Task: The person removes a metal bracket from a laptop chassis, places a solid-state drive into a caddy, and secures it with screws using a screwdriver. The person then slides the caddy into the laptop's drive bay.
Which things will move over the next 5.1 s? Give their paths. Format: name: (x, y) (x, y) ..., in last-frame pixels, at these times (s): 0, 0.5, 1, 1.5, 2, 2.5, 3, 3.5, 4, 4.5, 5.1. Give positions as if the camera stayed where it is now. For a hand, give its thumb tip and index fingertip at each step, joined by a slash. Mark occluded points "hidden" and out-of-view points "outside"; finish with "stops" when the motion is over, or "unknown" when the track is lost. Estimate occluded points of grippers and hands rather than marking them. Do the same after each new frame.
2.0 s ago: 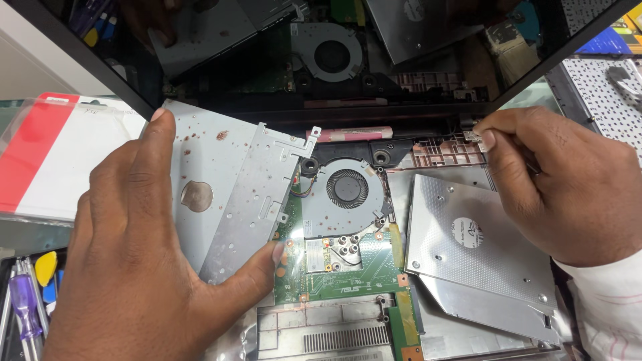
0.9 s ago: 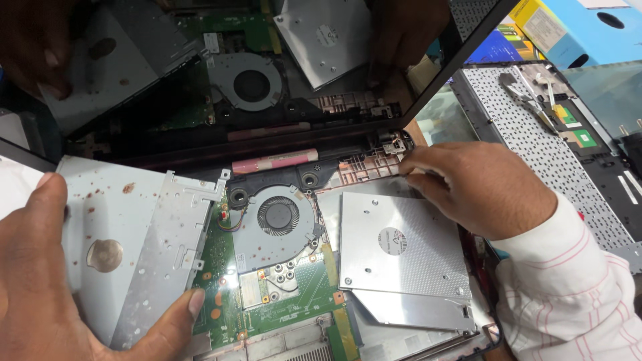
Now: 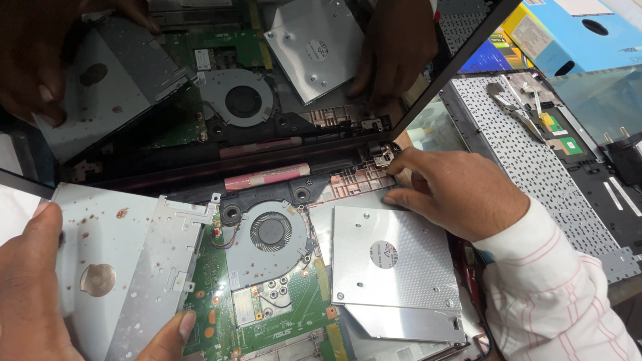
rust-spotted silver optical drive: (105, 273) (100, 269) (147, 282) (348, 169) (346, 223) (337, 229) (82, 351) hidden hidden hidden hidden
perforated metal bracket: (160, 276) (169, 248) (194, 304) (415, 228) (432, 198) (417, 190) (432, 122) (393, 106) (423, 139) (408, 199) (425, 192)
black screwdriver with red cap: hidden hidden (439, 139) (459, 221) (486, 196) (506, 226) (492, 230) (454, 191) (502, 227) (502, 224) (496, 212)
left hand: (175, 302)/(57, 207) (194, 305)/(33, 188) (228, 336)/(14, 256) (443, 307)/(344, 185) (315, 312)/(212, 229) (299, 296)/(245, 223) outside unknown
right hand: (382, 200)/(392, 166) (419, 155)/(416, 142) (399, 143)/(402, 128) (420, 242)/(410, 235) (433, 204)/(433, 192) (455, 201)/(453, 202) (468, 135)/(465, 143) (401, 112)/(415, 149) (462, 152)/(459, 152) (434, 193)/(445, 196) (448, 176)/(451, 179)

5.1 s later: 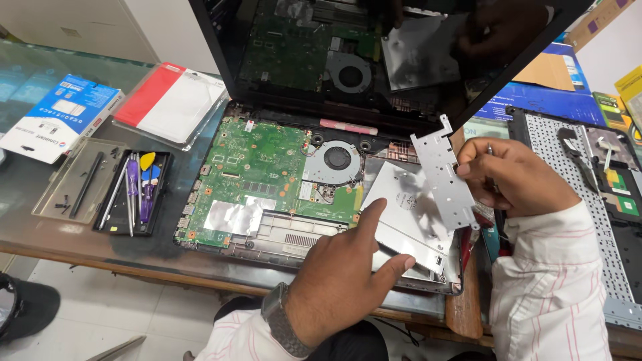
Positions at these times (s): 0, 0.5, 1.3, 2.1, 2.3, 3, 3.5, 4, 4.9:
perforated metal bracket: (444, 178) (449, 186) (437, 184) (397, 217) (390, 213) (368, 220) (368, 219) (397, 223) (379, 219)
silver drive caddy with SSD: (409, 216) (415, 206) (366, 202) (349, 219) (346, 202) (382, 186) (377, 172) (393, 183) (391, 190)
black screwdriver with red cap: (496, 211) (501, 218) (494, 167) hidden hidden hidden hidden hidden (518, 238)
left hand: (407, 262)/(374, 202) (400, 246)/(382, 207) (342, 186)/(359, 135) (368, 218)/(371, 207) (368, 203)/(373, 197) (357, 231)/(371, 192) (346, 220)/(363, 191) (339, 228)/(368, 205) (344, 226)/(362, 186)
right hand: (466, 171)/(469, 175) (466, 169)/(467, 179) (463, 177)/(468, 182) (418, 222)/(421, 218) (414, 226)/(415, 212) (408, 235)/(419, 208) (434, 226)/(453, 196) (453, 238)/(472, 217) (465, 225)/(478, 225)

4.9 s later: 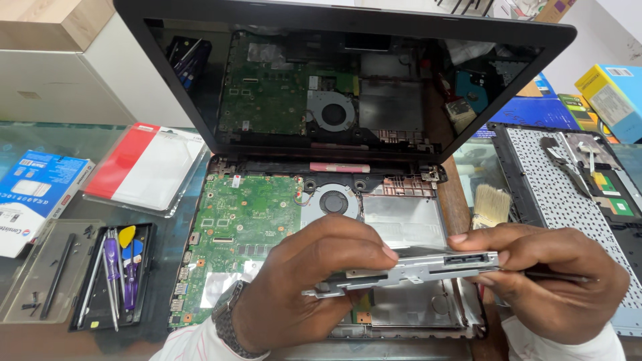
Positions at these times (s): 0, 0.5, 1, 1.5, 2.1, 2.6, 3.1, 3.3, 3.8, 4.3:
perforated metal bracket: (401, 276) (410, 257) (404, 271) (403, 270) (419, 281) (418, 284) (440, 249) (443, 258) (439, 265) (415, 227)
silver drive caddy with SSD: (421, 259) (410, 246) (409, 258) (412, 259) (421, 272) (417, 275) (435, 240) (438, 251) (438, 263) (418, 246)
black screwdriver with red cap: (552, 276) (546, 262) (520, 273) (535, 274) (532, 280) (540, 281) (479, 268) (476, 270) (466, 277) (456, 271)
left hand: (366, 293)/(386, 256) (368, 277)/(367, 205) (382, 299)/(376, 227) (380, 288)/(364, 264) (374, 302)/(368, 292) (380, 302)/(376, 267) (392, 285)/(391, 246) (398, 317)/(404, 262) (388, 228)/(440, 255) (382, 212)/(435, 239)
right hand: (490, 265)/(504, 264) (505, 258)/(512, 253) (494, 262)/(501, 249) (507, 259)/(513, 242) (498, 274)/(513, 250) (501, 266)/(520, 251) (551, 231)/(556, 228) (555, 226)/(551, 222) (529, 206)/(518, 197) (521, 195)/(509, 181)

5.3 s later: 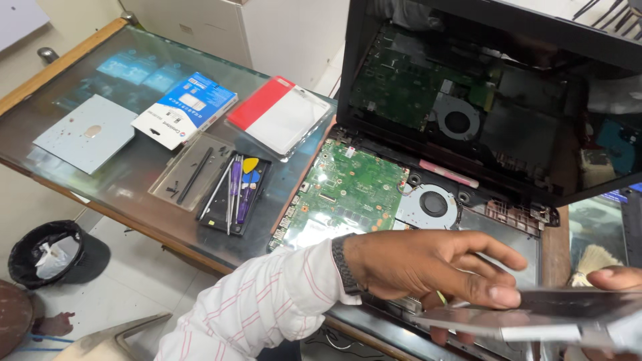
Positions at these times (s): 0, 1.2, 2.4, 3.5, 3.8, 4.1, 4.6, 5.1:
perforated metal bracket: (532, 326) (564, 205) (511, 297) (507, 344) (508, 347) (509, 349) (513, 345) (450, 234)
silver drive caddy with SSD: (542, 311) (481, 209) (515, 282) (524, 323) (522, 325) (524, 328) (530, 327) (467, 230)
black screwdriver with red cap: hidden (573, 313) (630, 341) outside outside outside outside outside
left hand: (499, 291)/(518, 270) (464, 223)/(456, 186) (492, 306)/(502, 269) (494, 346)/(507, 310) (491, 347)/(501, 313) (499, 347)/(511, 319) (489, 345)/(522, 322) (458, 257)/(440, 216)
right hand: outside/(631, 269) (621, 255)/(636, 245) (588, 316)/(619, 305) (592, 360)/(620, 355) (595, 359)/(619, 354) (594, 360)/(621, 355) (599, 357)/(623, 353) outside

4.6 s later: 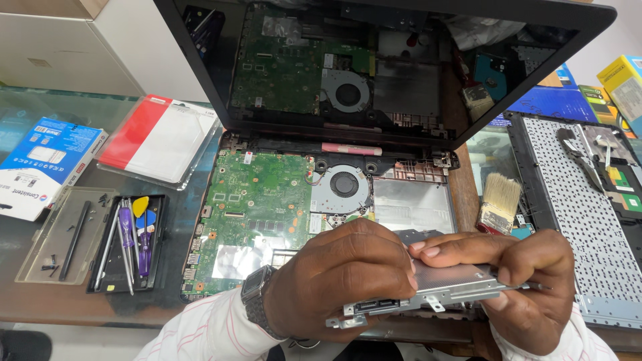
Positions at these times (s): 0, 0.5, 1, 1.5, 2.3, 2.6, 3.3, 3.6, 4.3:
perforated metal bracket: (423, 301) (335, 220) (342, 202) (351, 200) (357, 203) (383, 247) (407, 275) (406, 274) (398, 267)
silver drive caddy with SSD: (433, 279) (350, 210) (352, 199) (352, 189) (375, 214) (380, 273) (398, 299) (397, 299) (389, 298)
black screwdriver with red cap: (527, 286) (543, 216) (505, 163) (487, 192) (488, 192) (488, 194) (434, 192) (431, 193) (468, 202)
left hand: (400, 312)/(411, 286) (350, 239)/(319, 207) (346, 219)/(318, 189) (354, 214)/(331, 187) (360, 216)/(350, 187) (382, 264)/(399, 178) (396, 286)/(393, 170) (393, 283)/(389, 168) (388, 270)/(380, 169)
right hand: (496, 281)/(514, 269) outside/(627, 174) (501, 153)/(496, 153) (490, 201)/(479, 180) (480, 197)/(474, 178) (480, 190)/(467, 161) (456, 202)/(442, 177) (450, 203)/(442, 181) (496, 230)/(497, 217)

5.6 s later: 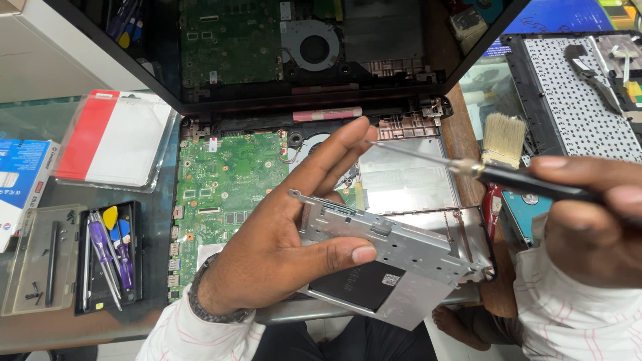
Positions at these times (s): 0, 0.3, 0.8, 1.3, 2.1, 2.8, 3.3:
perforated metal bracket: (386, 241) (381, 237) (438, 273) (483, 273) (487, 276) (499, 265) (500, 269)
silver drive caddy with SSD: (379, 276) (386, 252) (443, 264) (488, 265) (493, 267) (496, 258) (496, 258)
black screwdriver with red cap: (507, 178) (573, 155) (596, 111) outside outside outside outside
left hand: (380, 256)/(355, 123) (361, 258)/(367, 211) (419, 290)/(423, 257) (470, 288)/(465, 257) (451, 290)/(454, 277) (477, 289)/(451, 279) (476, 299)/(447, 289)
right hand: (587, 185)/(575, 189) outside/(606, 160) outside/(611, 136) outside outside outside outside

